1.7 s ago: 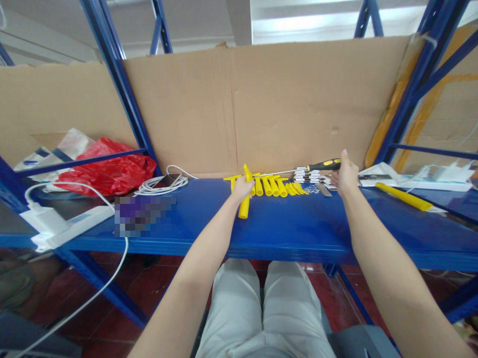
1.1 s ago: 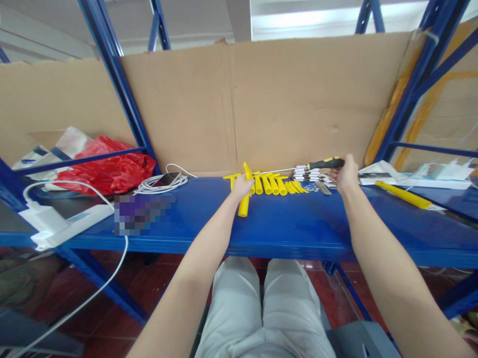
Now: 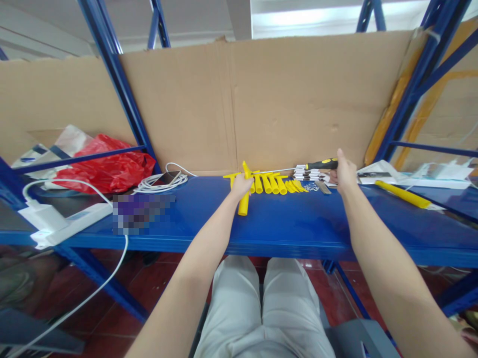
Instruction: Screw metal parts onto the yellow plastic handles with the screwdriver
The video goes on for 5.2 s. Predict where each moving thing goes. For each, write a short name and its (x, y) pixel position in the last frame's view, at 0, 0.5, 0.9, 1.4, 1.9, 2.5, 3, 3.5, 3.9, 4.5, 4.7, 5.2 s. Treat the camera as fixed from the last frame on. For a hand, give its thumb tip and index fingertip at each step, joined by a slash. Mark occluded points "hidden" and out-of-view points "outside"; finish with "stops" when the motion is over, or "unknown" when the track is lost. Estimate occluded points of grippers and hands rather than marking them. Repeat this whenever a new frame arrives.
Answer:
black and yellow screwdriver: (312, 165) (312, 165) (312, 165) (312, 165) (312, 165) (312, 163) (309, 164) (310, 165) (310, 165) (313, 167) (308, 170) (277, 195)

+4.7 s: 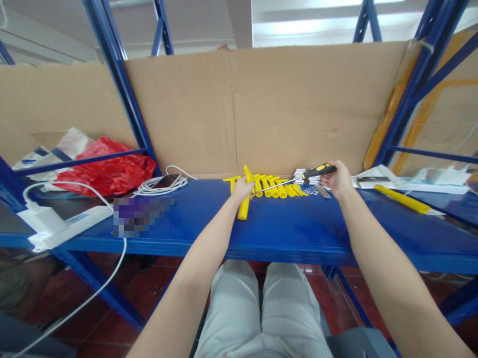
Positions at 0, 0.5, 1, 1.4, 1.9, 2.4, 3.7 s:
black and yellow screwdriver: (308, 174) (277, 199) stops
yellow plastic T-shaped handle: (246, 193) (248, 194) (263, 198) (266, 201) (263, 200) (285, 192) (259, 188)
left hand: (252, 185)/(255, 185) (255, 186)/(257, 185) (271, 191)/(271, 192) (277, 195)/(277, 195) (272, 194)/(272, 193) (299, 187)/(296, 183) (265, 185)/(262, 169)
right hand: (327, 159)/(331, 166) (291, 201)/(290, 194) (278, 187)/(276, 186) (282, 186)/(282, 187) (310, 184)/(308, 185) (318, 191)/(315, 191) (312, 194)/(303, 192)

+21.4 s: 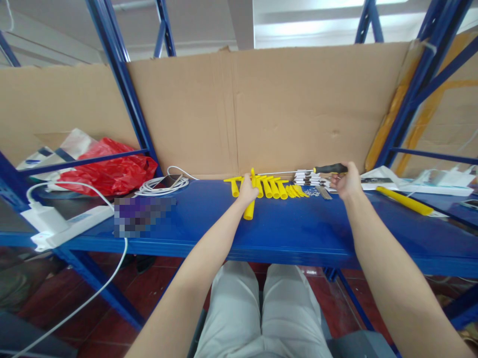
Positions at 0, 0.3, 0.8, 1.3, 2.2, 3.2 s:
black and yellow screwdriver: (318, 169) (321, 169) (324, 171) (304, 177) (277, 203) (277, 203)
yellow plastic T-shaped handle: hidden (253, 195) (252, 192) (252, 191) (266, 199) (267, 200)
right hand: (339, 160)/(340, 166) (346, 164)/(343, 165) (348, 165)/(344, 164) (317, 165)/(318, 168) (282, 185)/(284, 183) (281, 183)/(286, 184)

